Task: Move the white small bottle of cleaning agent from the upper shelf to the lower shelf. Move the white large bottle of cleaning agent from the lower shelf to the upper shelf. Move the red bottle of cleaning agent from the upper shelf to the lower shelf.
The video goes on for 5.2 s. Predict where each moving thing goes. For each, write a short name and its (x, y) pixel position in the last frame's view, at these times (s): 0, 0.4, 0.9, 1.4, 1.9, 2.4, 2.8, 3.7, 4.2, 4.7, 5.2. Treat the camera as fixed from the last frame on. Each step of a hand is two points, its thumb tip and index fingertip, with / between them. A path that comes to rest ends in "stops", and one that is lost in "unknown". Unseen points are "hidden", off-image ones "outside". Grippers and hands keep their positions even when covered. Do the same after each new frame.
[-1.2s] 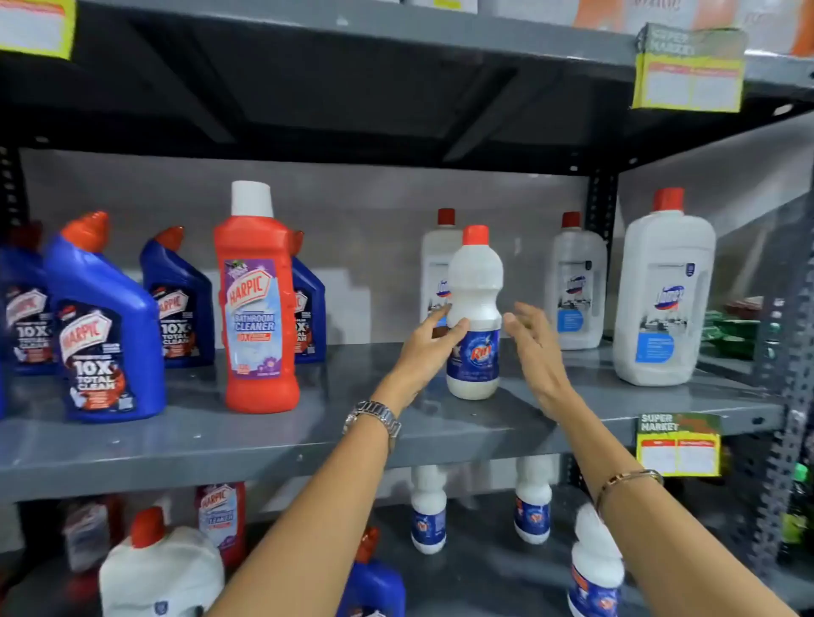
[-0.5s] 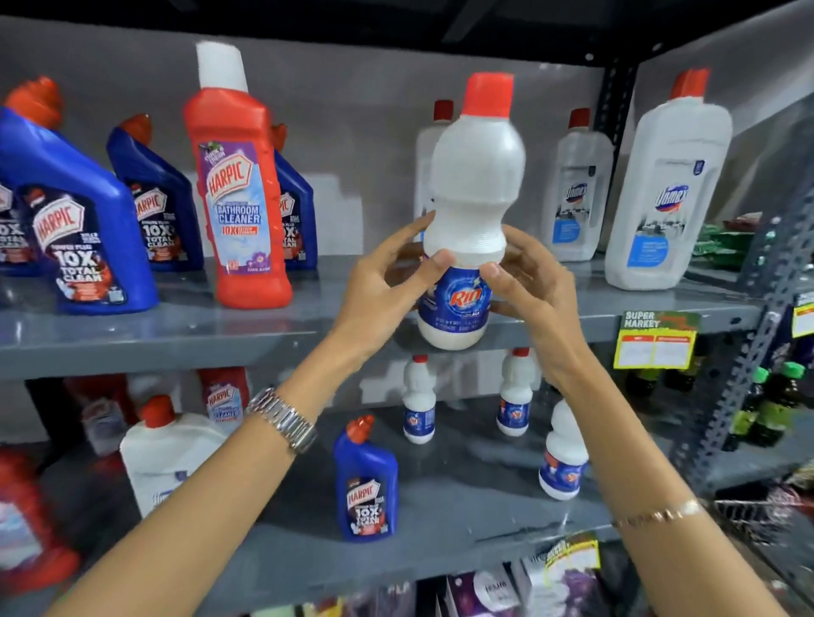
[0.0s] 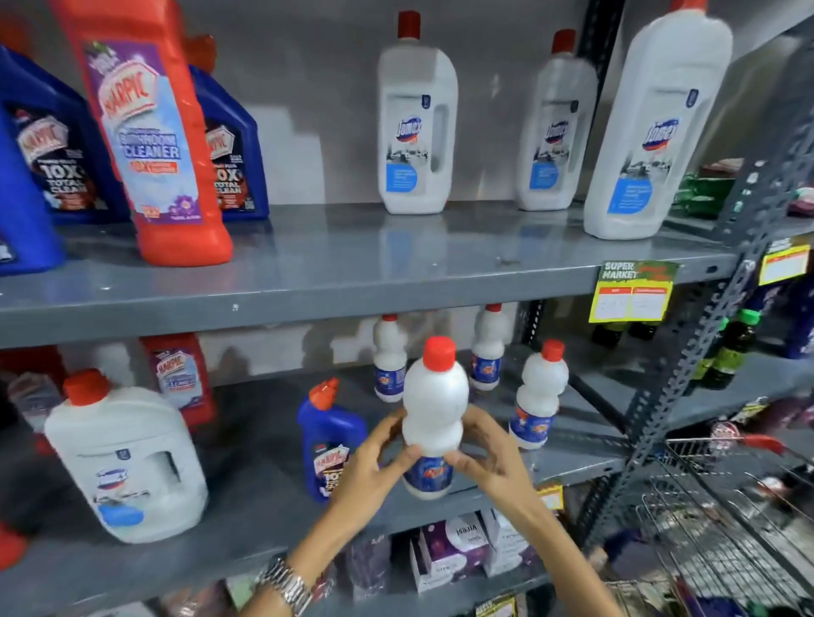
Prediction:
large white Domex bottle: (127, 461) (127, 461) (127, 461) (127, 461) (136, 454) (138, 461) (179, 465) (460, 108) (454, 127) stops
left hand: (426, 448)/(418, 407) (428, 439)/(421, 410) (433, 430)/(426, 404) (389, 422)/(381, 395) (98, 457)/(20, 457) (110, 470)/(82, 444) (141, 479)/(104, 446) (457, 36)/(403, 53) (461, 59)/(414, 74) (397, 72)/(359, 47) (138, 119)/(100, 92)
right hand: (443, 450)/(444, 410) (443, 441)/(448, 413) (446, 434)/(448, 405) (433, 413)/(453, 380) (149, 457)/(178, 402) (150, 450)/(168, 411) (191, 458)/(214, 405) (503, 21)/outside (500, 63)/(509, 39) (474, 42)/outside (161, 111)/(185, 87)

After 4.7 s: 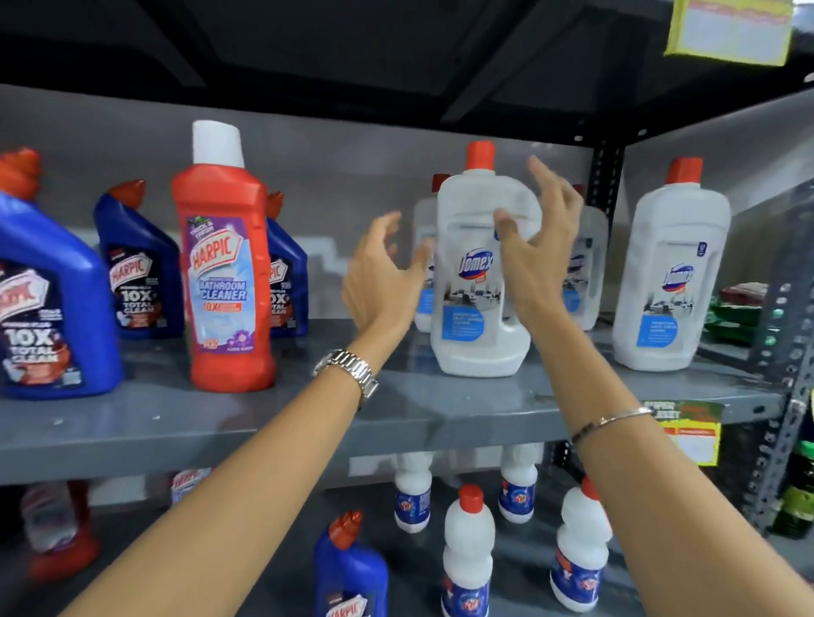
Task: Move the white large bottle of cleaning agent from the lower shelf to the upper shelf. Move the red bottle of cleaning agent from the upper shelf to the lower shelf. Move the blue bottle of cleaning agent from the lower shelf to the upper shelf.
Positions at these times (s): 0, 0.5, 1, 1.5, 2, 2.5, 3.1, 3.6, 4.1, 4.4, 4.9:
red Harpic bathroom cleaner bottle: (225, 261) (227, 265) (157, 264) outside (116, 597) (117, 594) (112, 598) stops
blue Harpic toilet cleaner bottle: (350, 575) (350, 575) (350, 575) (350, 575) (350, 575) (350, 575) (350, 575) (344, 593) (343, 607) outside (174, 332)
left hand: (435, 235)/(402, 214) (213, 270)/(185, 246) (117, 294)/(95, 244) outside outside/(75, 599) outside/(78, 592) outside outside/(312, 572) outside/(311, 584) outside/(249, 579) (132, 349)/(90, 288)
right hand: (500, 214)/(527, 164) (233, 266)/(255, 243) (166, 265)/(184, 250) outside/(32, 571) outside/(133, 594) (124, 612)/(143, 579) outside (362, 615)/(382, 568) outside/(372, 586) outside/(335, 598) (202, 356)/(247, 310)

